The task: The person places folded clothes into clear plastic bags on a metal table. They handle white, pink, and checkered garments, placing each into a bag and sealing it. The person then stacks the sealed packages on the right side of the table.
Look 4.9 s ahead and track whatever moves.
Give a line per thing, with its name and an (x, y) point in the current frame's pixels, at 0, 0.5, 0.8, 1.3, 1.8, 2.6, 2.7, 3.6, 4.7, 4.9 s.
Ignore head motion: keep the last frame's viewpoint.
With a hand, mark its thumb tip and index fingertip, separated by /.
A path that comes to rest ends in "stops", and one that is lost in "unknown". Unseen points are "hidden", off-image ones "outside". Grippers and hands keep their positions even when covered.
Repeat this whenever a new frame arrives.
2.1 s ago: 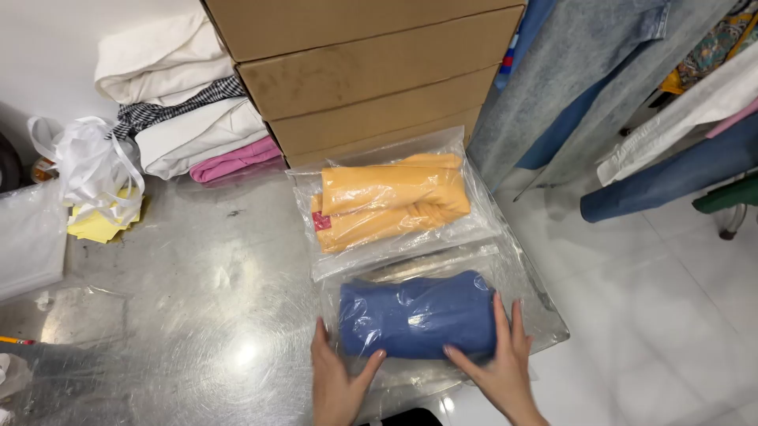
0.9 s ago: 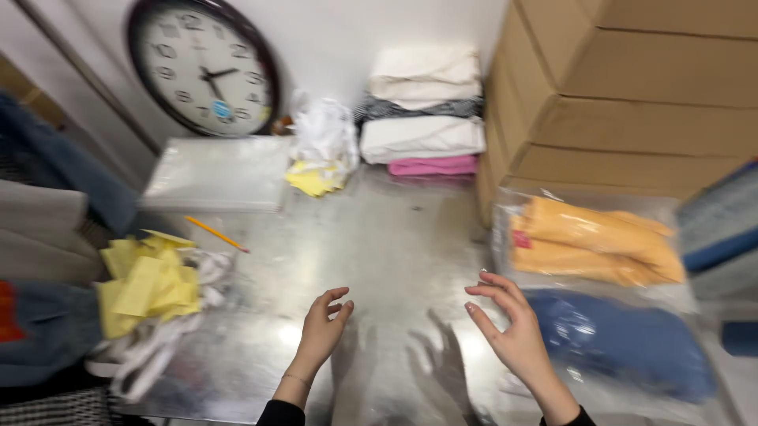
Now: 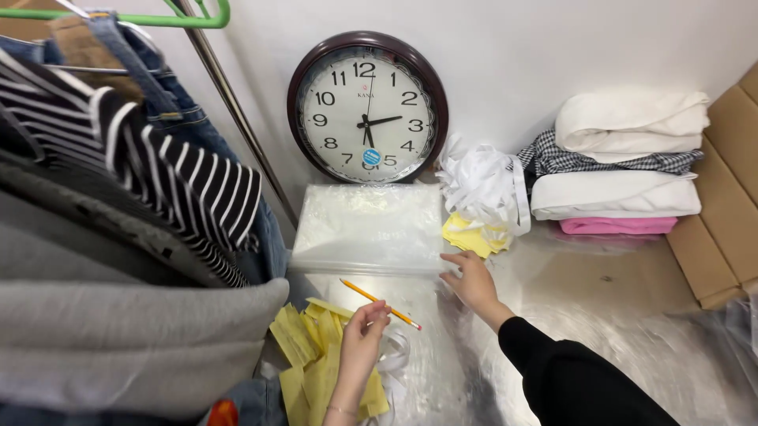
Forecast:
large clear plastic bag: (370, 227) (375, 230) (465, 333) (564, 391) (558, 352) (585, 333) (579, 330) (512, 320) (521, 318) (520, 319)
left hand: (384, 314)/(386, 305) (341, 304)/(370, 298) (350, 308)/(387, 309) (565, 415)/(535, 408) (506, 371)/(502, 405) (536, 394)/(506, 346) (535, 404)/(499, 358) (491, 415)/(467, 369) outside/(435, 422) outside
right hand: (441, 274)/(441, 256) (451, 252)/(446, 253) (610, 397)/(600, 394) (594, 421)/(593, 388) (722, 354)/(723, 353) (731, 287)/(724, 294) (724, 270)/(720, 282) (618, 389)/(602, 379) outside/(451, 424) outside

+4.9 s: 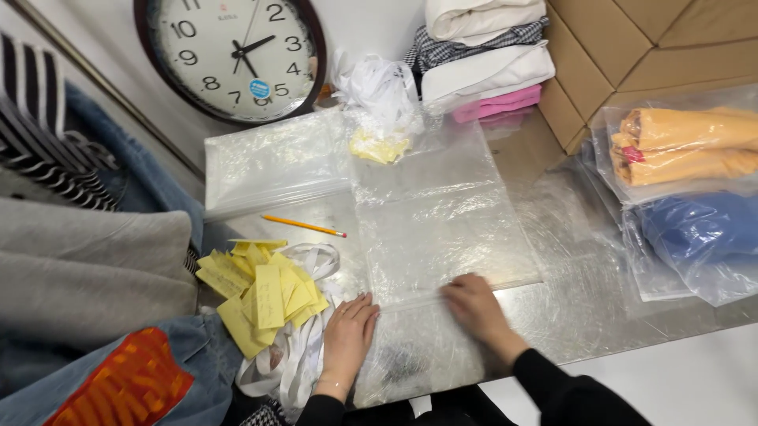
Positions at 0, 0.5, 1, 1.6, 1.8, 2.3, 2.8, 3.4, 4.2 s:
large clear plastic bag: (436, 207) (427, 222) (417, 218) (417, 218) (417, 218) (417, 218) (427, 210) (433, 213) (451, 210)
folded white garment: (488, 77) (488, 77) (488, 77) (488, 75) (503, 65) (595, 176) (573, 309) (535, 347) (487, 238)
left hand: (375, 314)/(378, 309) (376, 311)/(372, 306) (449, 247)/(413, 219) (465, 231)/(425, 212) (470, 233)/(427, 209) (482, 244)/(466, 226) (438, 302)/(435, 286) (480, 269)/(481, 272) (512, 315)/(503, 300)
right hand: (445, 297)/(440, 289) (536, 256)/(531, 252) (520, 108)/(518, 105) (496, 64)/(500, 84) (511, 57)/(513, 67) (611, 171)/(608, 153) (586, 290)/(578, 277) (534, 321)/(527, 304) (500, 218)/(506, 224)

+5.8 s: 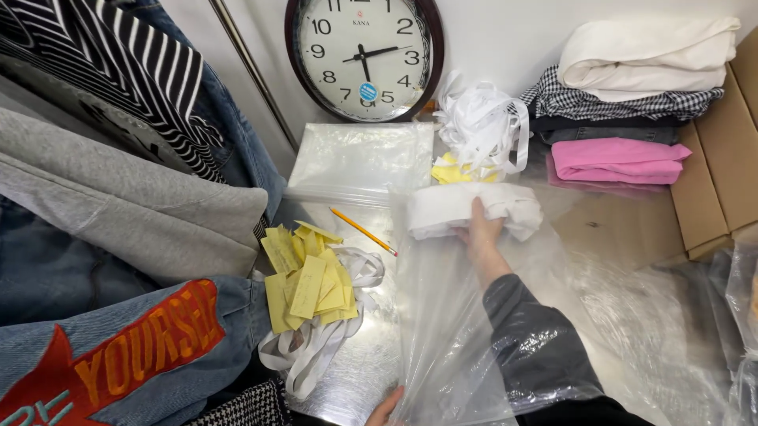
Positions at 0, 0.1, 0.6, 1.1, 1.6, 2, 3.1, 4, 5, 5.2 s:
large clear plastic bag: (474, 308) (474, 312) (468, 317) (471, 311) (469, 319) (468, 328) (503, 390) (495, 394) (497, 388) (517, 404)
folded white garment: (474, 209) (473, 212) (472, 223) (472, 223) (472, 223) (472, 223) (515, 381) (513, 376) (507, 378) (529, 392)
left hand: (402, 396)/(403, 381) (410, 414)/(397, 380) (402, 398)/(411, 396) (396, 422)/(400, 415) outside/(386, 414) (387, 345)/(381, 318) (411, 377)/(406, 393) (502, 384)/(506, 343) (454, 352)/(421, 333) (472, 367)/(442, 341)
right hand: (476, 195)/(494, 198) (478, 209)/(494, 209) outside/(594, 404) outside outside (575, 359)/(572, 326) outside (529, 390)/(552, 357) (610, 416)/outside outside

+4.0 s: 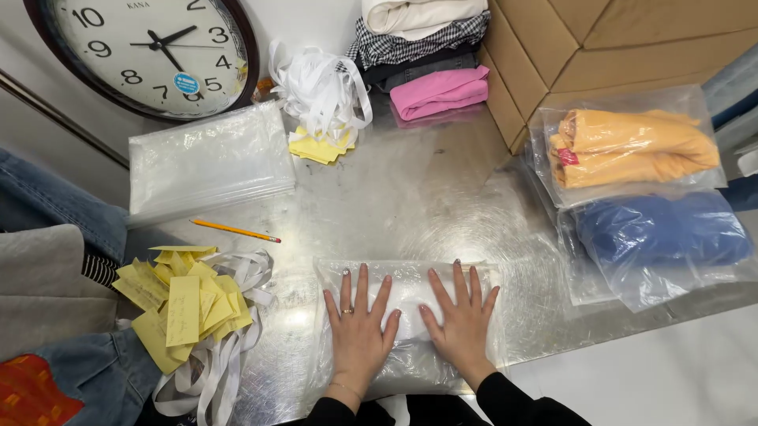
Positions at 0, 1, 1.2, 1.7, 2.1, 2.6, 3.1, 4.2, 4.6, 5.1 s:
large clear plastic bag: (409, 325) (411, 323) (430, 328) (657, 228) (631, 210) (644, 204) stops
folded white garment: (409, 302) (410, 310) (430, 313) (683, 200) (652, 182) (645, 185) stops
small clear plastic bag: hidden hidden hidden hidden hidden hidden (210, 158) (151, 149) (294, 236) (387, 255)
left hand: (398, 312)/(389, 277) (348, 305)/(323, 304) (367, 310)/(346, 301) (615, 208)/(558, 202) (624, 184)/(589, 184) (534, 203)/(518, 199) (321, 251)/(320, 244) (245, 257)/(259, 250) (254, 258)/(271, 253) (344, 259)/(341, 252)
right hand: (422, 307)/(430, 272) (485, 297)/(485, 313) (515, 307)/(520, 304) outside (731, 166)/(715, 181) (720, 164)/(715, 160) (417, 210)/(411, 219) (265, 180)/(271, 183) (423, 250)/(424, 232) (455, 257)/(462, 248)

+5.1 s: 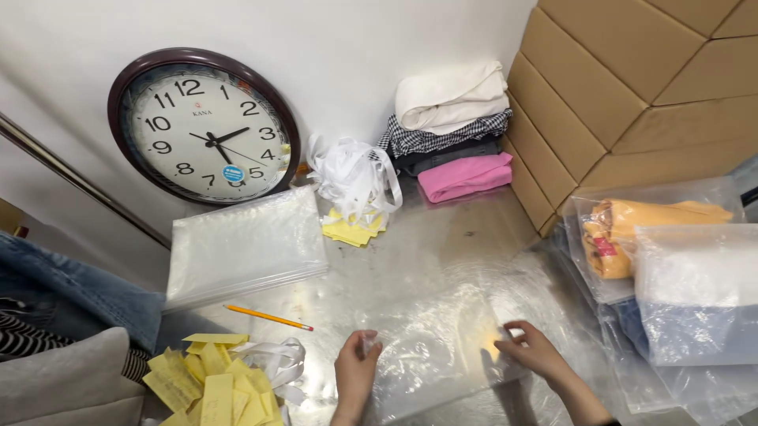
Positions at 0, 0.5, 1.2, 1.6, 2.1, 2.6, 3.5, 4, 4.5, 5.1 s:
small clear plastic bag: (436, 351) (444, 244) (460, 293) (470, 295) (462, 295) (460, 296) (449, 281) (450, 290) (463, 284) (504, 363)
folded pink garment: (464, 176) (464, 176) (464, 176) (464, 176) (464, 176) (464, 176) (465, 177) (516, 223) outside (500, 340)
left hand: (379, 344)/(377, 336) (390, 247)/(391, 241) (427, 414)/(425, 370) (430, 412)/(429, 390) (418, 407)/(420, 408) (421, 407)/(415, 410) (453, 398)/(435, 403) (450, 394)/(449, 381) (479, 364)/(476, 370) outside
right hand: (497, 343)/(502, 332) (487, 246)/(487, 237) (551, 324)/(542, 314) (440, 412)/(436, 393) (429, 402)/(424, 396) (520, 369)/(516, 359) (466, 163)/(467, 182) (524, 213)/(516, 214) (551, 415)/(537, 404) (514, 326)/(498, 325)

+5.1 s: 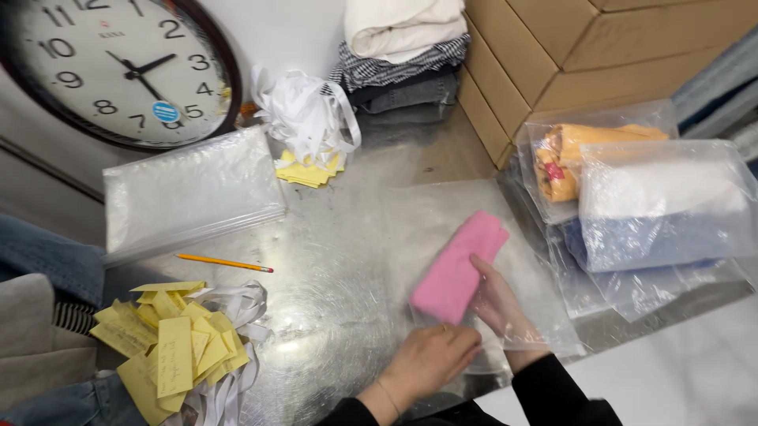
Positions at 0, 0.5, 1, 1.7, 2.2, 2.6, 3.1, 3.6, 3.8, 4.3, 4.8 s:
small clear plastic bag: (456, 272) (435, 245) (436, 257) (431, 261) (413, 285) (414, 283) (416, 287) (411, 287) (415, 301) (454, 315) (437, 331)
folded pink garment: (459, 267) (411, 190) (405, 191) (405, 191) (409, 208) (408, 212) (408, 212) (408, 212) (416, 226) (438, 293) (433, 301)
left hand: (479, 347)/(467, 343) (454, 323)/(441, 326) (435, 340)/(427, 336) (401, 364)/(394, 357) (371, 302)/(351, 280) (401, 266)/(399, 234) (341, 312)/(352, 281) (340, 372)/(354, 317) (356, 378)/(364, 332) (373, 306)/(378, 321) (369, 312)/(371, 320)
right hand: (472, 254)/(458, 255) (419, 182)/(409, 182) (469, 272)/(483, 249) (479, 333)/(468, 324) (467, 282)/(486, 254) (425, 262)/(430, 232) (494, 298)/(477, 276) (481, 371)/(463, 333) (505, 372)/(474, 356) (519, 380)/(495, 359) (499, 348)/(496, 374)

